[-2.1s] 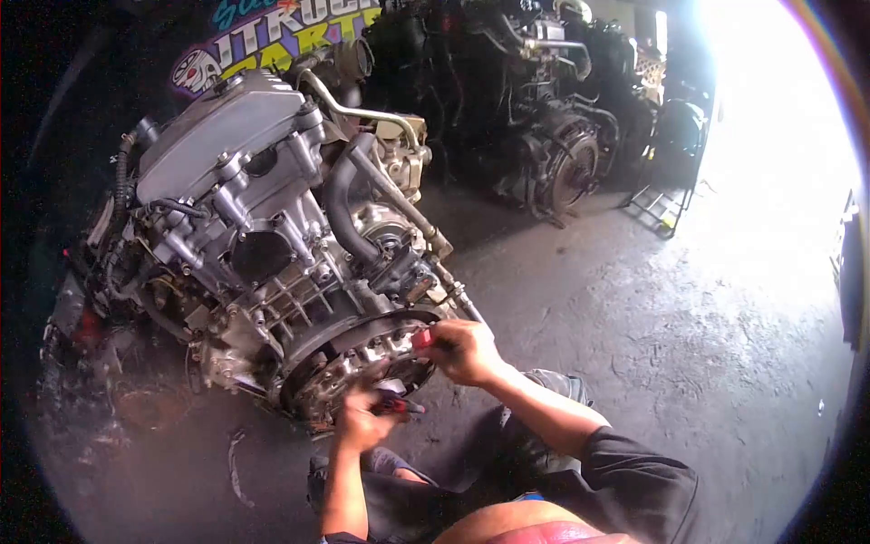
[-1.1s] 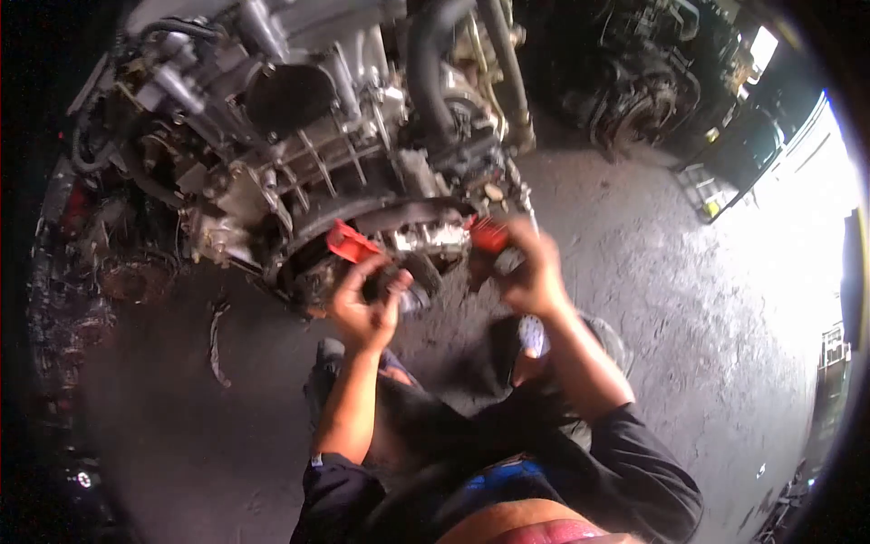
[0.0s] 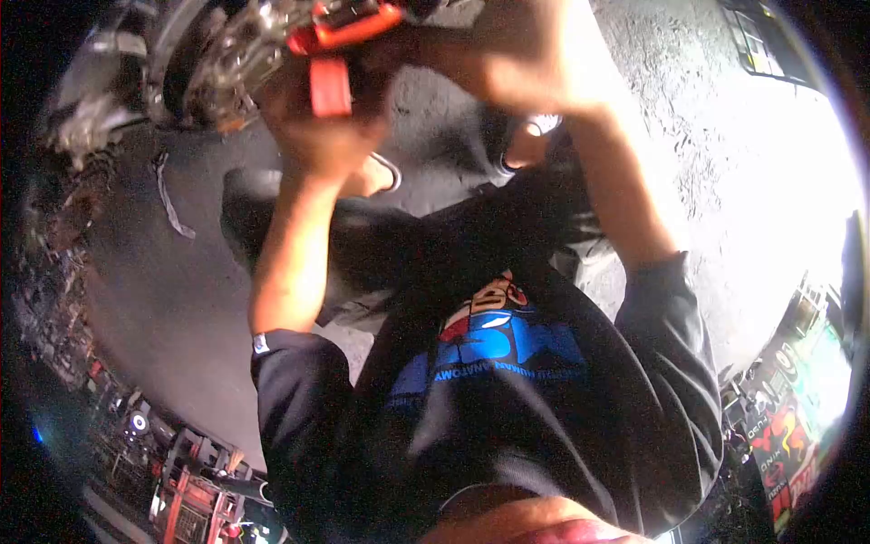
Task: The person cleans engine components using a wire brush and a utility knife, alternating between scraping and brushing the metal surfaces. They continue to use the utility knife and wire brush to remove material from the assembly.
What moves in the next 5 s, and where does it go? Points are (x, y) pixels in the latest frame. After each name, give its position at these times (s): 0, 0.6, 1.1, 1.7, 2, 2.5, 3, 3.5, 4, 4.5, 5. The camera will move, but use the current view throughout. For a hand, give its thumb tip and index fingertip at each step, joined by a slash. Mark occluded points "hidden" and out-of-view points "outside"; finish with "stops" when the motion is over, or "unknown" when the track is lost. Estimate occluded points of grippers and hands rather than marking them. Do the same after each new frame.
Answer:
black and orange utility knife: (351, 19) (120, 401) (175, 311) (200, 306) (182, 340) hidden outside outside outside outside outside
red-handled wire brush: (329, 86) (140, 387) (163, 377) (188, 366) (200, 361) hidden outside (152, 166) (137, 214) (141, 170) (265, 47)
left hand: (404, 69)/(367, 23) (165, 278)/(161, 280) (187, 304)/(188, 309) (207, 298)/(201, 297) (183, 332)/(180, 339) unknown
right hand: (423, 38)/outside (553, 162)/(550, 154) (523, 166)/(524, 156) (522, 157)/(524, 139) (606, 185)/(595, 161) unknown

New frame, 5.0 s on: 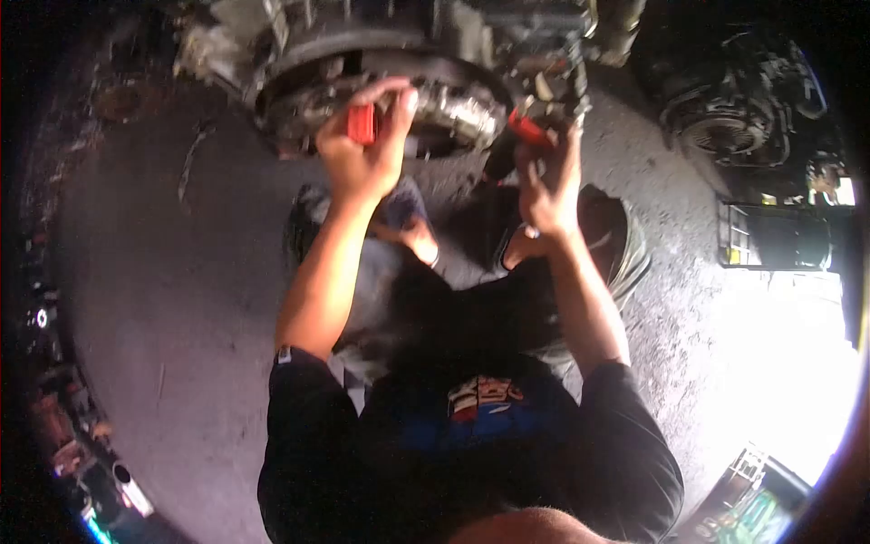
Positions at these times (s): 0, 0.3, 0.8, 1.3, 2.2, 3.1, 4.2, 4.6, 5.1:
black and orange utility knife: (517, 143) (538, 153) hidden hidden hidden hidden hidden hidden hidden
red-handled wire brush: (362, 124) (348, 105) (363, 102) (372, 119) (413, 141) (418, 137) (430, 131) stops
left hand: (409, 94)/(403, 85) (399, 75)/(396, 66) (406, 83)/(406, 69) (428, 95)/(420, 71) (457, 139)/(458, 117) (461, 129)/(460, 111) (474, 130)/(468, 112) stops
right hand: (522, 149)/(549, 114) (538, 155)/(566, 119) unknown

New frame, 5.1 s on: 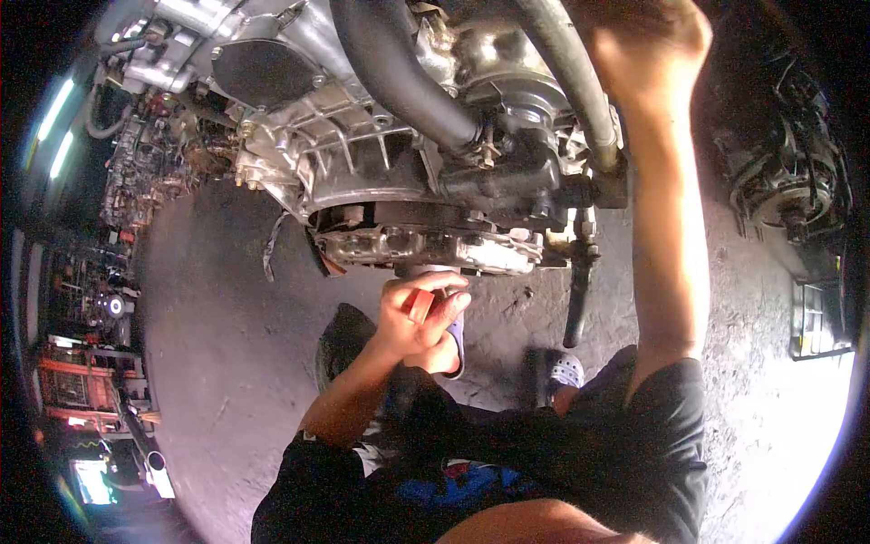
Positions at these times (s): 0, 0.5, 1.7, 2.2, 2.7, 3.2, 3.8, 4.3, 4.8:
black and orange utility knife: hidden hidden hidden hidden hidden outside (621, 0) stops
right hand: outside outside outside outside outside outside (529, 1)/outside outside outside

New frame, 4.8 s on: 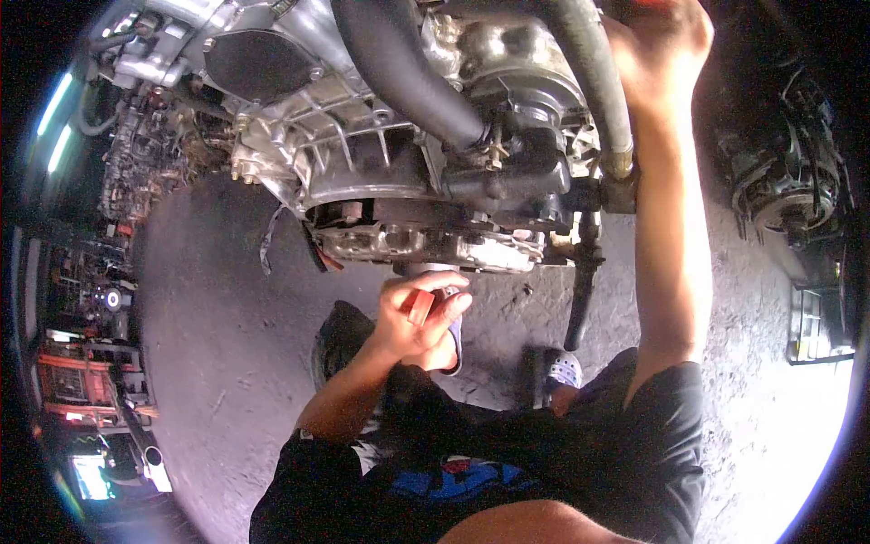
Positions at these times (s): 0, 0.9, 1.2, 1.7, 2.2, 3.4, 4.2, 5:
black and orange utility knife: (644, 4) outside outside outside outside hidden hidden hidden

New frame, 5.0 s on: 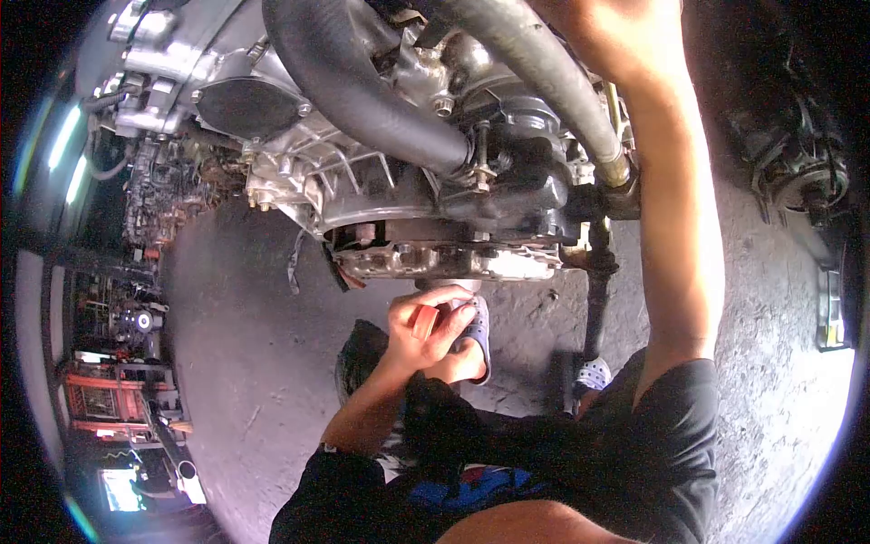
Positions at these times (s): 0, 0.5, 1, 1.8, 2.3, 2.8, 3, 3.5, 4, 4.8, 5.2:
black and orange utility knife: hidden hidden hidden hidden hidden (462, 262) (473, 222) (486, 173) (485, 141) (481, 143) (487, 139)

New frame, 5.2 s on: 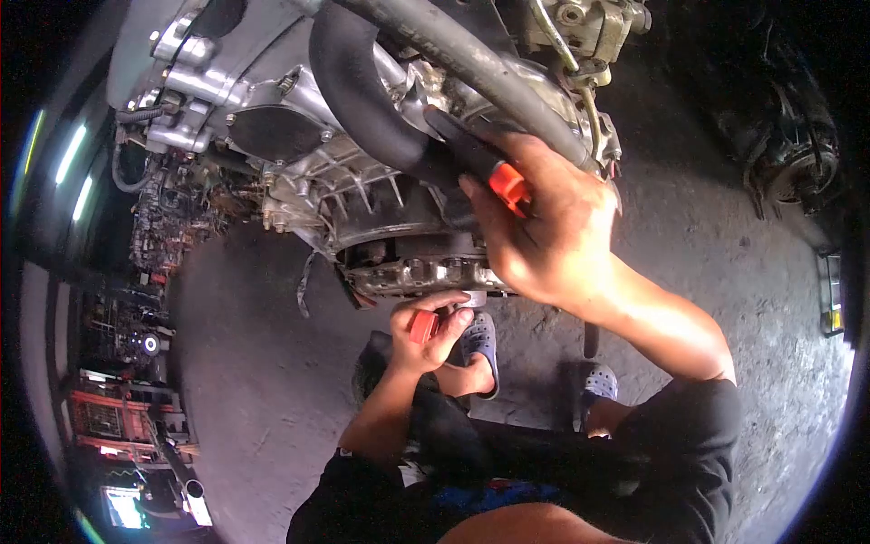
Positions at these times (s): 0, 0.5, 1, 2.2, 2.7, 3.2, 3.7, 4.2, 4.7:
black and orange utility knife: (480, 156) (475, 161) (478, 159) (485, 166) (490, 170) (479, 159) (472, 168) (469, 172) (548, 106)
red-handled wire brush: (424, 326) (421, 327) (420, 326) (421, 326) (417, 324) (422, 325) (421, 320) (421, 320) (403, 316)
left hand: (468, 312)/(464, 296) (465, 314)/(464, 299) (466, 312)/(462, 298) (464, 311)/(459, 297) (460, 306)/(455, 294) (466, 309)/(462, 292) (464, 306)/(459, 290) (463, 306)/(459, 289) (444, 302)/(440, 288)
right hand: (481, 186)/(488, 140) (481, 190)/(483, 144) (476, 186)/(484, 144) (482, 191)/(492, 146) (488, 195)/(495, 150) (480, 185)/(483, 141) (493, 190)/(478, 145) (509, 202)/(473, 146) (737, 220)/(762, 127)

